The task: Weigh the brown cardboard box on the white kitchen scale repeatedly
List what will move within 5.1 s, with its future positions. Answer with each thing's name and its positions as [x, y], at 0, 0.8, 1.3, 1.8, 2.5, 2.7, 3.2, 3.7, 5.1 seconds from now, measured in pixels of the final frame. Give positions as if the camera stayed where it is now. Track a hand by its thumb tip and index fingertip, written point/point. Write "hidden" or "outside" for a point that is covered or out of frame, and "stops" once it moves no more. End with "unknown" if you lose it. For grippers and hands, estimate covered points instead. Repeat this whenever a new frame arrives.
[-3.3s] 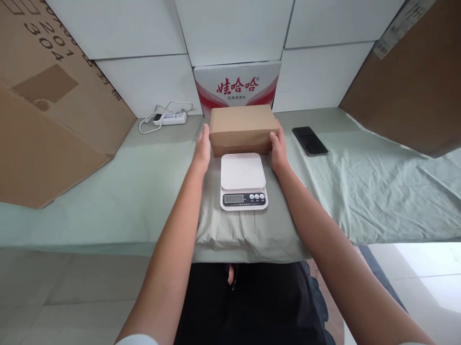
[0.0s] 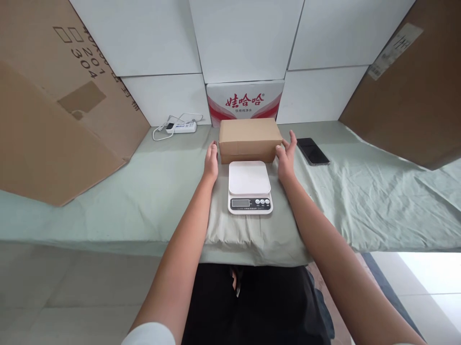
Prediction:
small brown cardboard box: [250, 140] [250, 140] [250, 140] [249, 140] [254, 132] [256, 143] [255, 156] stops
left hand: [213, 142]/[217, 140] [213, 141]/[223, 142] [214, 142]/[222, 141] [215, 143]/[225, 142] [219, 150]/[224, 139] [217, 165]/[221, 148] [213, 178]/[219, 161] [207, 174]/[212, 158] [214, 143]/[217, 140]
right hand: [276, 146]/[288, 130] [270, 147]/[274, 133] [271, 147]/[280, 130] [269, 147]/[279, 130] [278, 149]/[292, 123] [280, 165]/[296, 136] [281, 171]/[292, 146] [291, 169]/[300, 143] unknown

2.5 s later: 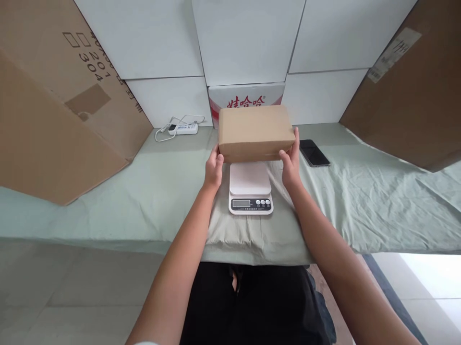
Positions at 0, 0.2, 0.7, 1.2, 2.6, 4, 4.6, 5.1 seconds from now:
small brown cardboard box: [255, 133] [257, 144] [256, 157] [257, 157] [257, 157] [257, 157] [257, 159] [251, 132]
left hand: [221, 151]/[226, 140] [219, 165]/[223, 149] [215, 178]/[220, 162] [209, 174]/[214, 159] [216, 144]/[219, 141] [201, 178]/[206, 158] [210, 177]/[224, 165] [212, 138]/[222, 136]
right hand: [278, 150]/[293, 125] [281, 165]/[297, 137] [282, 172]/[293, 147] [291, 170]/[300, 145] unknown

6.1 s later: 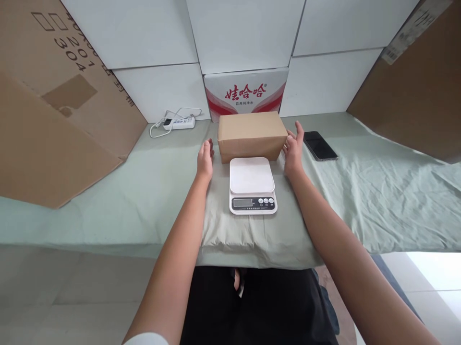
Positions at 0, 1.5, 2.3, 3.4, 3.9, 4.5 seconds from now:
small brown cardboard box: [251, 136] [261, 149] [261, 153] [254, 135] [255, 127] [261, 153]
left hand: [205, 139]/[214, 138] [212, 176]/[226, 161] [211, 173]/[221, 156] unknown
right hand: [285, 137]/[289, 118] [297, 160]/[299, 133] [314, 152]/[295, 136] [281, 137]/[285, 122] [287, 133]/[285, 116] [300, 164]/[301, 140]

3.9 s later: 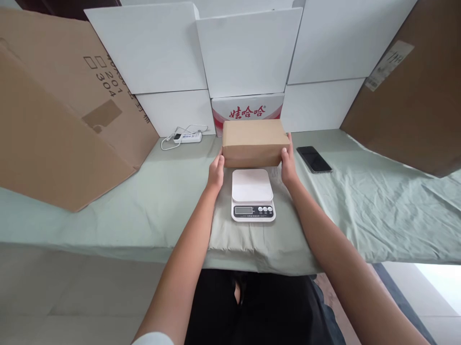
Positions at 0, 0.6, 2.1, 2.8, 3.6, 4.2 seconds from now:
small brown cardboard box: [255, 143] [261, 165] [259, 166] [259, 166] [254, 132] [253, 149]
left hand: [222, 154]/[228, 149] [218, 185]/[227, 171] [203, 182]/[208, 167] [204, 181]/[211, 167] [213, 144]/[222, 140] [221, 153]/[228, 154]
right hand: [283, 149]/[282, 133] [295, 176]/[296, 155] [309, 172]/[313, 153] [310, 170]/[307, 154] [281, 142]/[286, 121] [276, 150]/[278, 137]

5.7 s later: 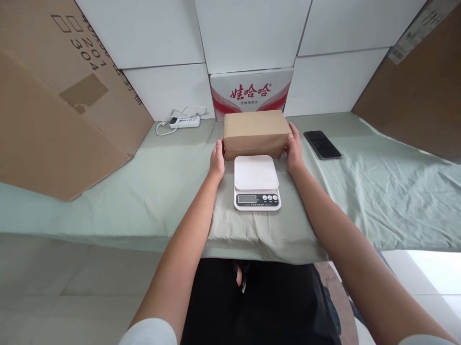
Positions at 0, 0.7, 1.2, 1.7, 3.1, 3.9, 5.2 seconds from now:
small brown cardboard box: [256, 133] [257, 134] [266, 123] [264, 153] [264, 152] [258, 134] [257, 134]
right hand: [289, 133]/[286, 122] [287, 134]/[283, 122] [298, 136]/[304, 111] [300, 162]/[299, 140] [306, 163]/[303, 139] [282, 135]/[286, 121] [281, 135]/[283, 123]

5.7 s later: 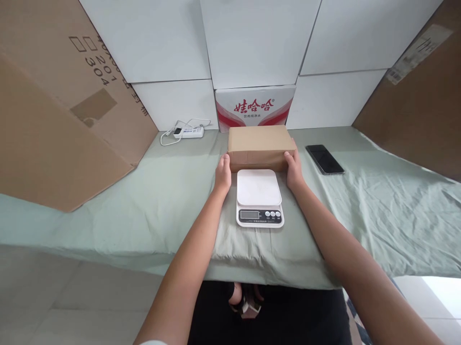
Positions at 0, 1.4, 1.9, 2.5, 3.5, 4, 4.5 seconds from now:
small brown cardboard box: [261, 148] [267, 171] [266, 170] [265, 168] [259, 142] [259, 147] [263, 140]
left hand: [225, 150]/[232, 153] [223, 185]/[228, 173] [221, 181]/[230, 173] [222, 180]/[231, 173] [223, 147]/[233, 149] [228, 151]/[231, 149] [225, 155]/[233, 148]
right hand: [283, 151]/[284, 137] [304, 184]/[305, 157] [319, 181]/[314, 152] [321, 175]/[306, 151] [289, 151]/[289, 131] [290, 148]/[291, 137] [293, 157]/[289, 135]

